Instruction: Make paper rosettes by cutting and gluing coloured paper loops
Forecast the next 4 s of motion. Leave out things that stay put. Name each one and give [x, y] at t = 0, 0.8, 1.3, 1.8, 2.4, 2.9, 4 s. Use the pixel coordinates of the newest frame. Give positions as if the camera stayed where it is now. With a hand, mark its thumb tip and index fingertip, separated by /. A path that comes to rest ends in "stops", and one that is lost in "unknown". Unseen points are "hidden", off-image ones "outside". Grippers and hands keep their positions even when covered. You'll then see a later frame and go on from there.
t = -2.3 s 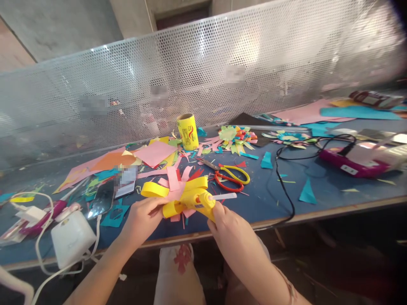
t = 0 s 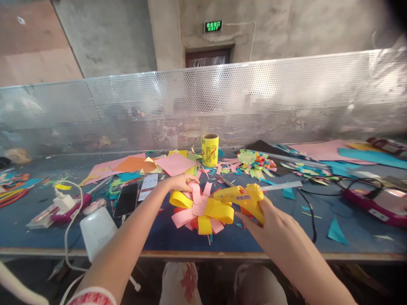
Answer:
yellow hot glue gun: [245, 197] [217, 179] [215, 181] [201, 184] [192, 188] [194, 189] [251, 182]
left hand: [190, 190]/[199, 184] [186, 190]/[198, 192] [187, 198]/[196, 196] [188, 194]/[193, 193] [182, 192]/[190, 191] [180, 192]/[190, 190] [190, 201]/[191, 204]
right hand: [241, 210]/[250, 203] [216, 187]/[227, 185] [215, 188]/[225, 188] [206, 189]/[210, 184] [210, 191]/[204, 192] [212, 195]/[205, 197] [253, 192]/[264, 191]

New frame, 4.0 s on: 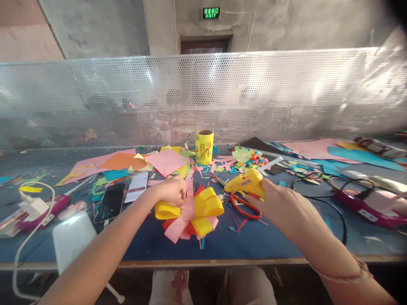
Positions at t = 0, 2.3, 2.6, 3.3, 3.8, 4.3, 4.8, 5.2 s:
yellow hot glue gun: [247, 183] [305, 183] stops
pink, red and yellow paper rosette: [189, 211] [195, 194] [197, 191] [199, 185] [201, 179] [200, 178] [199, 178] [202, 175]
left hand: [181, 203]/[182, 206] [182, 178]/[179, 175] unknown
right hand: [249, 194]/[259, 193] [249, 178]/[246, 180] [207, 181]/[206, 177] [212, 173]/[216, 170] [216, 169]/[221, 165] [215, 168]/[216, 166] [213, 170]/[213, 164] [216, 169]/[217, 167]

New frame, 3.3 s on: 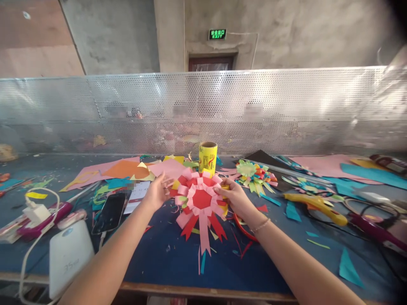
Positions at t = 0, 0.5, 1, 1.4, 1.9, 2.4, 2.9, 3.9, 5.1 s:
pink, red and yellow paper rosette: [201, 200] [203, 195] [202, 193] [201, 193] [204, 190] [205, 191] [205, 190] [239, 168] [207, 204]
left hand: [167, 172]/[172, 176] [183, 190]/[181, 185] [183, 186]/[182, 182] [183, 185]/[181, 181] [179, 182]/[181, 182] [183, 190]/[183, 183] [183, 187]/[183, 181] [179, 194]/[177, 196] [184, 186]/[180, 181]
right hand: [214, 188]/[219, 185] [219, 185]/[223, 180] [217, 184]/[219, 180] [216, 185]/[216, 179] [219, 184]/[220, 181] [218, 183]/[220, 181] [220, 181]/[221, 178] [236, 175]/[234, 175] [204, 211]/[200, 185]

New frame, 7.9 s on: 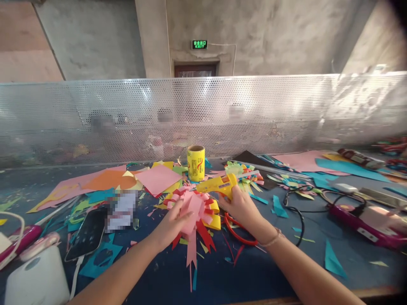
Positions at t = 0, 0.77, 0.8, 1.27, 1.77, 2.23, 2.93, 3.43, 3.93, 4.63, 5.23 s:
pink paper strip: [190, 212] [188, 211] [188, 211] [189, 210] [193, 209] [199, 210] [201, 217] [202, 218] [203, 221] [206, 212] [187, 200]
left hand: [190, 212]/[190, 197] [190, 210]/[189, 197] [190, 210]/[189, 197] [191, 211]/[191, 196] [196, 210]/[192, 195] [198, 208]/[195, 197] [204, 213]/[202, 220] [202, 213]/[197, 224] [208, 213]/[209, 218] [207, 221]/[201, 219] [191, 201]/[187, 198]
right hand: [220, 194]/[223, 192] [224, 196]/[228, 200] [224, 196]/[228, 200] [215, 199]/[224, 196] [207, 203]/[216, 197] [204, 203]/[216, 196] [202, 208]/[215, 200] [202, 205]/[215, 199] [206, 203]/[214, 196] [210, 200]/[215, 194] [215, 195]/[222, 197]

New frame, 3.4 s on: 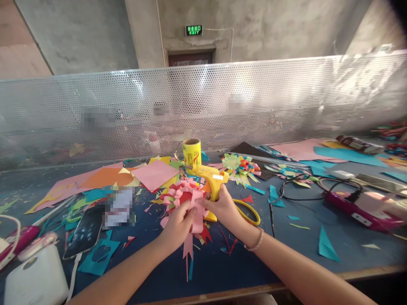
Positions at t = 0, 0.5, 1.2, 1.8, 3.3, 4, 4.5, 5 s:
yellow hot glue gun: [213, 178] [214, 178] [217, 177] [222, 178] [226, 172] [222, 178] [219, 182] [217, 182]
pink paper strip: [197, 211] [198, 214] [201, 206] [182, 194] [176, 191] [175, 192] [182, 197] [181, 197]
left hand: [197, 207]/[193, 217] [203, 207]/[204, 211] [202, 214]/[197, 212] [185, 196]/[182, 192] [177, 192]/[178, 190] [176, 192]/[177, 196] [182, 197]/[182, 201] [182, 197]/[182, 203]
right hand: [197, 198]/[211, 192] [201, 197]/[209, 190] [204, 194]/[210, 187] [210, 189]/[218, 190] [223, 182]/[230, 181] unknown

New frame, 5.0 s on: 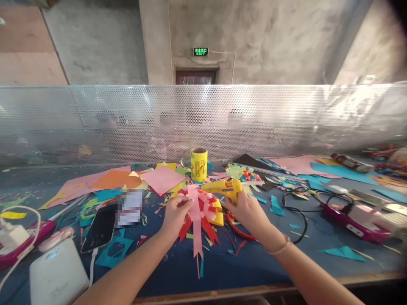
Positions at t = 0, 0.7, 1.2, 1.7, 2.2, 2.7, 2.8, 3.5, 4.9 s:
yellow hot glue gun: [227, 187] [229, 184] [299, 183] [309, 202] stops
pink, red and yellow paper rosette: [198, 207] [198, 207] [198, 207] [198, 207] [198, 207] [196, 206] [196, 206] [188, 199] [177, 188]
pink paper strip: [193, 200] [194, 199] [187, 195] [187, 194] [189, 194] [219, 182] [219, 183] [218, 180] [215, 184]
left hand: [194, 200]/[193, 206] [193, 199]/[192, 203] [189, 195]/[187, 196] [189, 195]/[185, 196] [191, 196]/[187, 200] [180, 201]/[173, 193] [181, 203]/[174, 195] [176, 193]/[172, 184] [166, 187]/[163, 184]
right hand: [228, 198]/[230, 190] [225, 195]/[232, 185] [292, 185]/[308, 196] unknown

